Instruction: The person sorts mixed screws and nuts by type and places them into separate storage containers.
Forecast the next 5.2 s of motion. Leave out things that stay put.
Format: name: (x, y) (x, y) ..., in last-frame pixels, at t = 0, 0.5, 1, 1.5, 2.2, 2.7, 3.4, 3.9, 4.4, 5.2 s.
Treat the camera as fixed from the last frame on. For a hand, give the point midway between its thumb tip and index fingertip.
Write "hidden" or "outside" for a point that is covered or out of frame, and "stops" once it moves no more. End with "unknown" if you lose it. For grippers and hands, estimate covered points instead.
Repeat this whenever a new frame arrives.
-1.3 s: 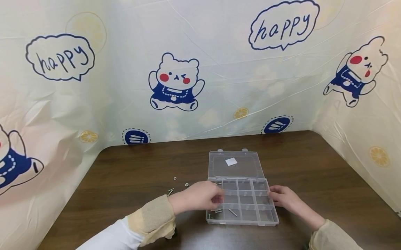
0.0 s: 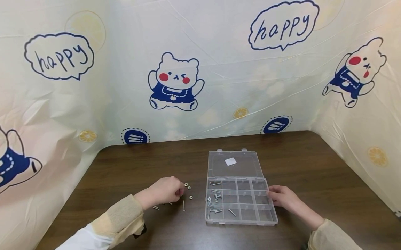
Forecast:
short silver screw: hidden (177, 200) (182, 194) (188, 188) (208, 184) hidden hidden (225, 217) stops
left hand: (171, 197) (169, 199) (171, 196) (180, 188) (198, 186) (212, 194) (224, 208) (217, 207) (201, 201) (175, 193)

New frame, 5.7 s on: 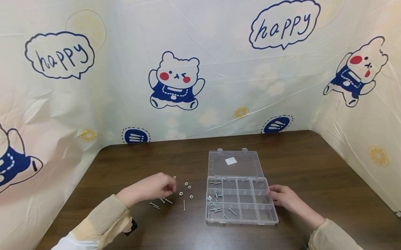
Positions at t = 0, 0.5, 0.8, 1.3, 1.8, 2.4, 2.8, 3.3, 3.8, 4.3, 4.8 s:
long silver screw: (169, 201) (169, 201) (169, 201) (171, 201) (172, 187) (175, 182) (186, 177) (202, 181) (218, 191) (226, 203) (229, 215)
left hand: (165, 193) (161, 197) (162, 200) (162, 201) (163, 188) (168, 182) (178, 178) (195, 182) (212, 192) (220, 203) (223, 204)

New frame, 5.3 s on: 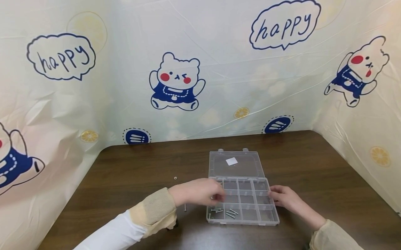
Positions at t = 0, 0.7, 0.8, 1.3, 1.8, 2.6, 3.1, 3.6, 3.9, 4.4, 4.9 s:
long silver screw: (185, 207) (185, 207) (185, 207) (185, 207) (185, 207) (186, 207) (188, 207) (199, 196) (213, 191) hidden hidden
left hand: (213, 202) (192, 197) (190, 197) (179, 198) (178, 204) (178, 211) (181, 209) (192, 196) (202, 191) (215, 190) (224, 192)

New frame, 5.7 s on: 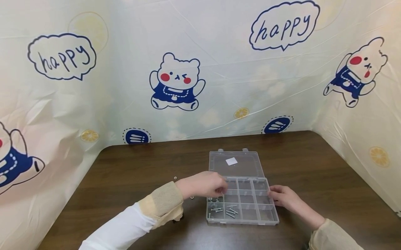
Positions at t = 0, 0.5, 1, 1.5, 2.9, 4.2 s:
long silver screw: hidden hidden hidden (167, 196) (179, 180) (221, 178)
left hand: (215, 194) (196, 194) (178, 191) (167, 190) (172, 181) (213, 179)

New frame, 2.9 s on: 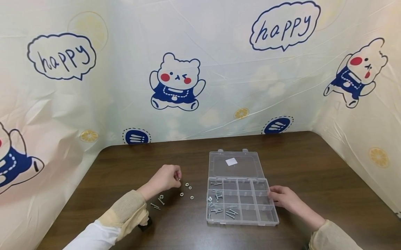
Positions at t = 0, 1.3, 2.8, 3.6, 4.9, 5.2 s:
long silver screw: (179, 181) (221, 179) (231, 203) stops
left hand: (172, 182) (213, 179) (209, 195) (182, 182) (155, 202) (155, 203)

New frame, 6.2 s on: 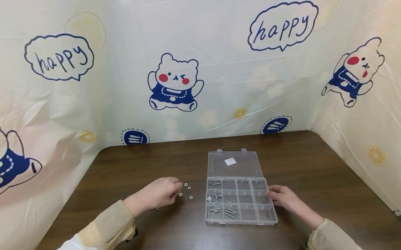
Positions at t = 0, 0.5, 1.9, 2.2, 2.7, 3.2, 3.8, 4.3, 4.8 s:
left hand: (168, 194) (184, 191) (225, 191) (221, 192) (206, 193) (192, 188) (176, 181) (161, 190) (152, 202)

